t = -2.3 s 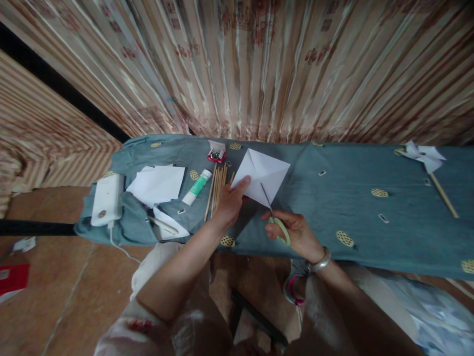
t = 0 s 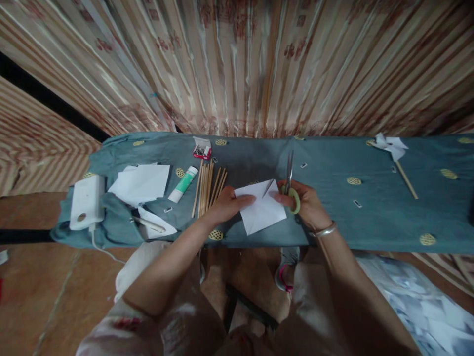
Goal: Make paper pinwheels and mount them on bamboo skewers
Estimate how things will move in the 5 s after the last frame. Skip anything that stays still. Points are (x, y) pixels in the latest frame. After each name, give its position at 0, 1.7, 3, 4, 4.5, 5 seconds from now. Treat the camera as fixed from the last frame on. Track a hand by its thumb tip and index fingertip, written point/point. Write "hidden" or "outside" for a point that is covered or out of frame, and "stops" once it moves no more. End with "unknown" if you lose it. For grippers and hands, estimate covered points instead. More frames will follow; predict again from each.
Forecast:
white paper square with diagonal cuts: (261, 206) (239, 169) (241, 171) (244, 177) stops
green-handled scissors: (290, 190) (262, 213) (261, 210) stops
left hand: (259, 200)/(252, 204) (242, 178)/(237, 171) (244, 180)/(242, 178) (248, 184)/(245, 184) stops
right hand: (273, 197)/(275, 189) (255, 223)/(253, 220) (254, 221)/(255, 218) stops

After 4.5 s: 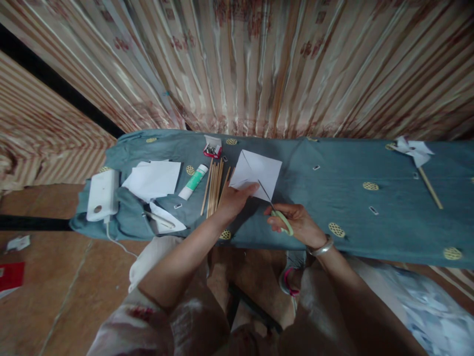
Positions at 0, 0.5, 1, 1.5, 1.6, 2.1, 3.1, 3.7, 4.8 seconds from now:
white paper square with diagonal cuts: (256, 175) (255, 175) (254, 174) (276, 202) (272, 201) stops
green-handled scissors: (275, 211) (275, 210) (302, 199) (325, 193) (327, 193) stops
green and white glue stick: (194, 182) (194, 182) (194, 182) (194, 182) (194, 182) (194, 182) (194, 182) (195, 180) (270, 202)
white glue cap: (184, 195) (184, 195) (184, 195) (184, 195) (184, 195) (184, 195) (184, 195) (186, 194) (247, 208)
left hand: (259, 184)/(256, 182) (259, 184)/(257, 184) (259, 183)/(255, 180) (266, 206)/(264, 185) (259, 200)/(260, 180) (274, 233)/(276, 207) (250, 224)/(255, 205) (192, 192)/(187, 181) (261, 213)/(254, 206)
right hand: (265, 223)/(265, 218) (264, 223)/(265, 218) (300, 209)/(303, 197) (328, 199)/(327, 193) (328, 197)/(327, 192) (278, 198)/(278, 184) (301, 198)/(295, 184) (292, 192)/(287, 181) (265, 206)/(259, 199)

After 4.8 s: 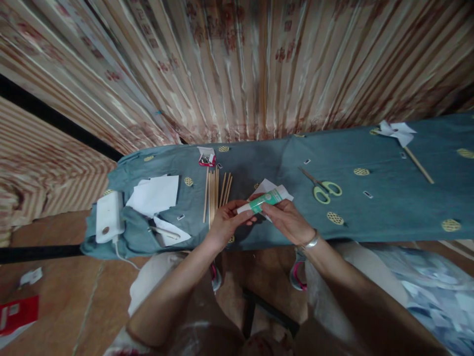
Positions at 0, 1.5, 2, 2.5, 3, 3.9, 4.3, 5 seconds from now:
green and white glue stick: (264, 201) (297, 182) (295, 180) (290, 185) (293, 184) (290, 186) (286, 188) (297, 181)
white glue cap: (244, 210) (201, 189) stops
left hand: (256, 211)/(251, 206) (212, 189)/(209, 173) (278, 232)/(278, 207) stops
right hand: (259, 204)/(253, 199) (303, 169)/(292, 180) (282, 187)/(284, 185) (274, 195)/(279, 191) (280, 187)/(282, 187) (286, 183)/(287, 187) (288, 180)/(284, 189) (280, 190)/(286, 187)

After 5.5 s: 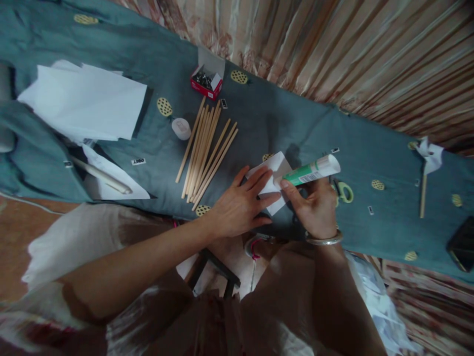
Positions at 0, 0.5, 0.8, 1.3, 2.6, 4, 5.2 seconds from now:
green and white glue stick: (307, 173) (306, 170) (304, 169) (297, 170) (303, 177) (299, 170) (303, 178)
right hand: (282, 181)/(294, 178) (280, 179)/(290, 177) (278, 178)/(288, 174) (274, 180)/(284, 177) (280, 188)/(289, 184) (275, 181)/(284, 176) (278, 188)/(286, 185)

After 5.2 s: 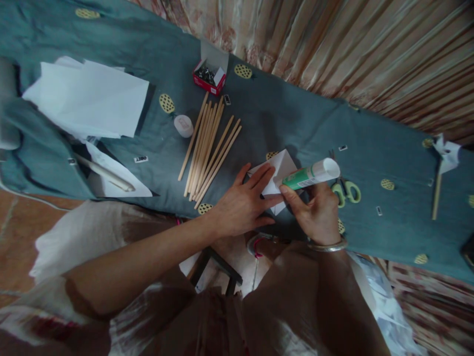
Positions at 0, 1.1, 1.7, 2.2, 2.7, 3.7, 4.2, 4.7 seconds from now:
green and white glue stick: (309, 176) (345, 152) (326, 149) (308, 150) (303, 153) (294, 158) (231, 133) (176, 124)
white glue cap: (184, 126) (184, 126) (198, 105) (264, 153) (261, 154) (261, 160) (198, 143) (157, 140)
left hand: (270, 222)/(285, 197) (247, 166)/(256, 137) (203, 120)/(201, 101) (268, 166)/(260, 148) (265, 167)/(256, 147) (262, 172)/(256, 153) (216, 150)/(210, 139) (166, 140)/(160, 134)
right hand: (282, 187)/(291, 184) (337, 145)/(330, 153) (331, 144)/(316, 150) (320, 150)/(304, 151) (311, 152)/(299, 154) (289, 160)/(281, 160) (285, 170)/(278, 159) (307, 174)/(294, 165)

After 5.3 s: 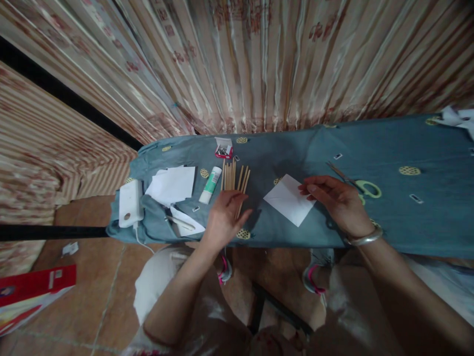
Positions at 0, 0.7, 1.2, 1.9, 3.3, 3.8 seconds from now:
left hand: (248, 209)/(247, 197) (286, 217)/(288, 212) stops
right hand: (306, 187)/(302, 185) (309, 204)/(297, 200) (304, 217)/(297, 210) (293, 211)/(293, 213) (298, 213)/(285, 208) (300, 215)/(284, 207)

